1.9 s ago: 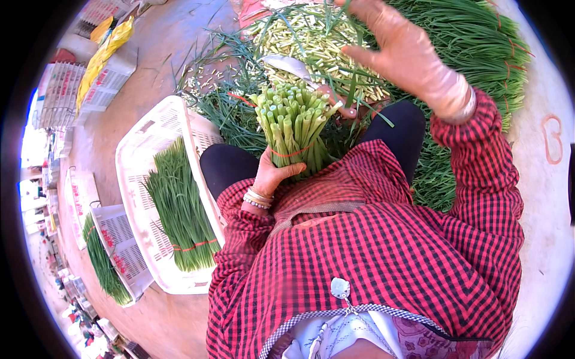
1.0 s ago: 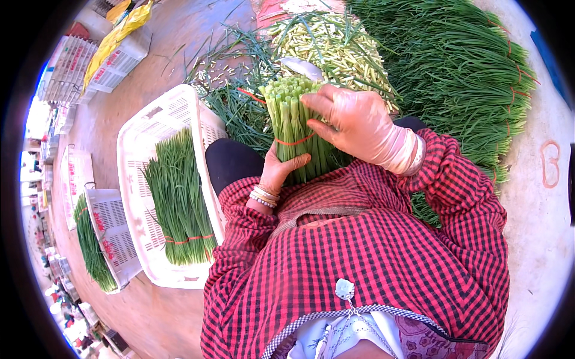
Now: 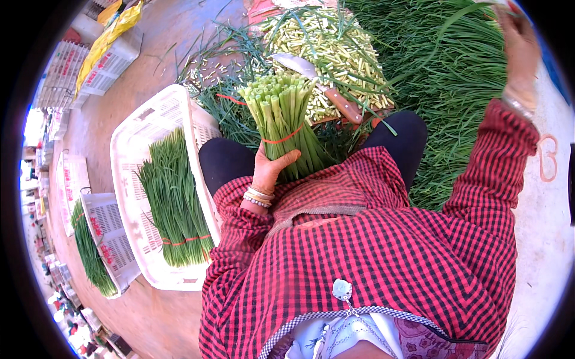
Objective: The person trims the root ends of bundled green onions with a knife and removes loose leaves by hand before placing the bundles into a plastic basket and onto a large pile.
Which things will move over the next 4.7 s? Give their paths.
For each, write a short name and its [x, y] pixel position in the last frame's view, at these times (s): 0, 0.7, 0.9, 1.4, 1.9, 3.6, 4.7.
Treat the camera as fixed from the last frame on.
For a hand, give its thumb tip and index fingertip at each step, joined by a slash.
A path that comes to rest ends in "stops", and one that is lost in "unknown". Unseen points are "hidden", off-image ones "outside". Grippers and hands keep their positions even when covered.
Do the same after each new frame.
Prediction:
green onion bundle with red tie: [286, 128] [283, 130] [281, 133] [298, 132] [240, 109] [127, 201] [115, 248]
left hand: [295, 154]/[286, 135] [297, 155]/[286, 134] [296, 159]/[284, 137] [307, 164]/[295, 133] [240, 123]/[234, 102] [115, 263]/[108, 238] [120, 245]/[106, 245]

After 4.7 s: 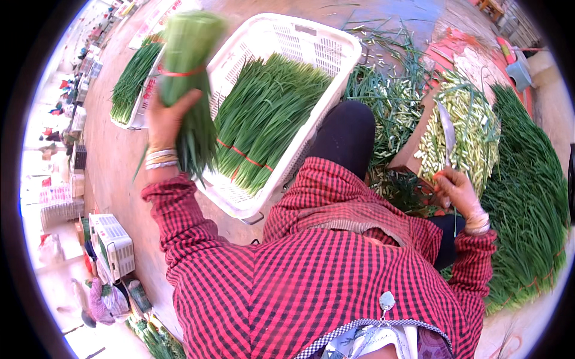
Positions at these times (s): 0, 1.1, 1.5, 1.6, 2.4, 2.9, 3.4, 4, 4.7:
green onion bundle with red tie: [189, 90] [319, 107] [324, 101] [319, 98] hidden hidden hidden hidden hidden
green onion bundle with red tie: hidden hidden hidden hidden [405, 335] [417, 332] [421, 339] [466, 141] [410, 113]
knife with wooden handle: [448, 144] [448, 144] [448, 144] [448, 144] [448, 144] [448, 144] [448, 144] [454, 145] [461, 146]
left hand: [199, 92]/[182, 79] [320, 94]/[318, 99] [324, 103]/[307, 90] [319, 116]/[307, 97] [367, 76]/[363, 62] [398, 123]/[397, 112] [419, 97]/[417, 92] [501, 87]/[502, 91] [424, 142]/[437, 103]
right hand: [439, 178]/[436, 181] [427, 195]/[427, 196] [431, 194]/[431, 193] [434, 194]/[434, 193] [394, 325]/[392, 324] [417, 322]/[404, 333] [420, 342]/[419, 347] [479, 210]/[477, 196] [447, 171]/[446, 175]

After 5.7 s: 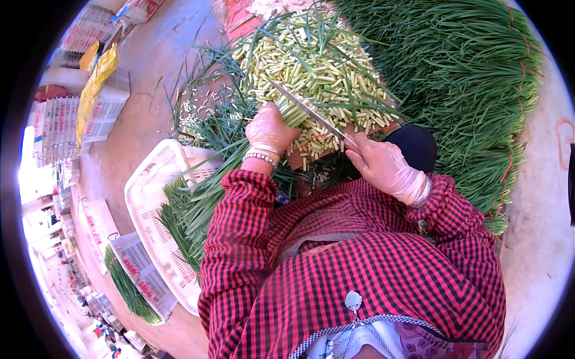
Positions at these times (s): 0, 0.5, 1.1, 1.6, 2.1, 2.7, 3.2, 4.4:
green onion bundle with red tie: [243, 153] [245, 150] [242, 150] [301, 141] [263, 164] [224, 167] [207, 182] [259, 132]
knife with wooden handle: [314, 115] [282, 90] [281, 100] [285, 114] [291, 135] stops
left hand: [296, 131]/[272, 115] [297, 129]/[277, 113] [292, 132]/[268, 111] [319, 191]/[304, 153] [233, 156]/[257, 137] [194, 172]/[206, 150] [179, 193]/[186, 170] [244, 156]/[240, 138]
right hand: [349, 152]/[358, 146] [309, 120]/[319, 117] [302, 122]/[310, 115] [306, 116]/[286, 141] [307, 175]/[305, 159] [342, 206]/[345, 198] [367, 170]/[359, 156] [272, 119]/[274, 86]

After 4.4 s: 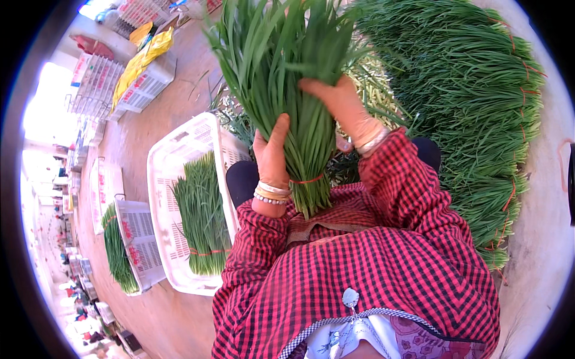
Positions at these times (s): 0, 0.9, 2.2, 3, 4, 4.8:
green onion bundle with red tie: [292, 103] [338, 110] [325, 106] [315, 94] [312, 84] [346, 75]
left hand: [276, 118]/[275, 109] [298, 117]/[304, 127] [282, 102]/[297, 100] [280, 94]/[289, 87] [312, 98]/[307, 84] [320, 119]/[355, 124]
right hand: [305, 89]/[310, 75] [338, 135]/[336, 123] [371, 99]/[367, 84] [334, 171]/[332, 150] [363, 31]/[361, 43] [375, 71]/[364, 61]

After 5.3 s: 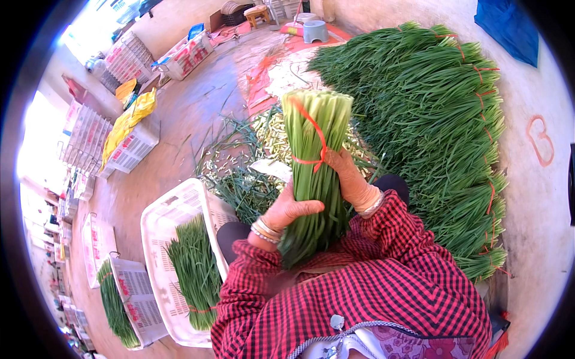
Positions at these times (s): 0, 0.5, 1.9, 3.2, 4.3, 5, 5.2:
green onion bundle with red tie: [316, 171] [298, 175] [209, 206] [212, 242] hidden hidden hidden
knife with wooden handle: [274, 170] [274, 170] [274, 170] [284, 174] [290, 177] stops
left hand: [321, 203]/[312, 166] [312, 195]/[298, 170] [177, 235]/[180, 217] [218, 240]/[208, 243] [233, 206]/[226, 202] [274, 173]/[269, 169] [265, 173]/[260, 171]
right hand: [326, 150]/[312, 140] [307, 127]/[305, 107] [344, 155]/[336, 150] [322, 195]/[322, 194] [358, 183]/[362, 179] [467, 235]/[473, 236] [471, 259]/[474, 273]

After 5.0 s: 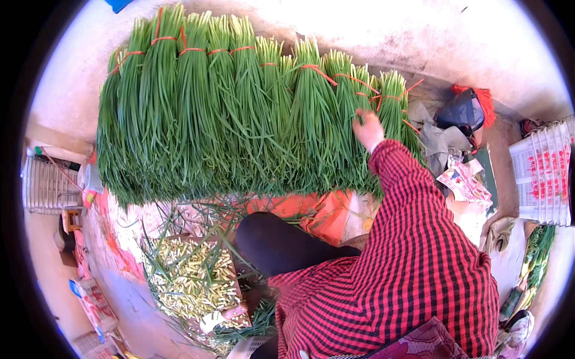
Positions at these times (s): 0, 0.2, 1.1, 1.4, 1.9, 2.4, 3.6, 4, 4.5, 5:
green onion bundle with red tie: [395, 117] [394, 112] [237, 255] outside outside [228, 345] [226, 349] [225, 345] outside [217, 343]
knife with wooden handle: [223, 317] [223, 317] [223, 317] [223, 317] [212, 319] [189, 307] [189, 311] [201, 305] [197, 314] hidden
left hand: [214, 319]/[211, 316] [214, 326]/[212, 324] [164, 325]/[163, 300] outside outside [210, 318]/[184, 323] [223, 307]/[208, 312] [224, 306]/[209, 312] [211, 355]/outside [239, 340]/[233, 327]
right hand: [355, 120]/[361, 109] [385, 118]/[403, 118] [292, 249]/[263, 223] [248, 350]/[231, 333] [232, 311]/[223, 301] [231, 303]/[224, 289] [213, 303]/[213, 292] [227, 295]/[225, 285] [199, 312]/[208, 301] [217, 340]/[220, 335]

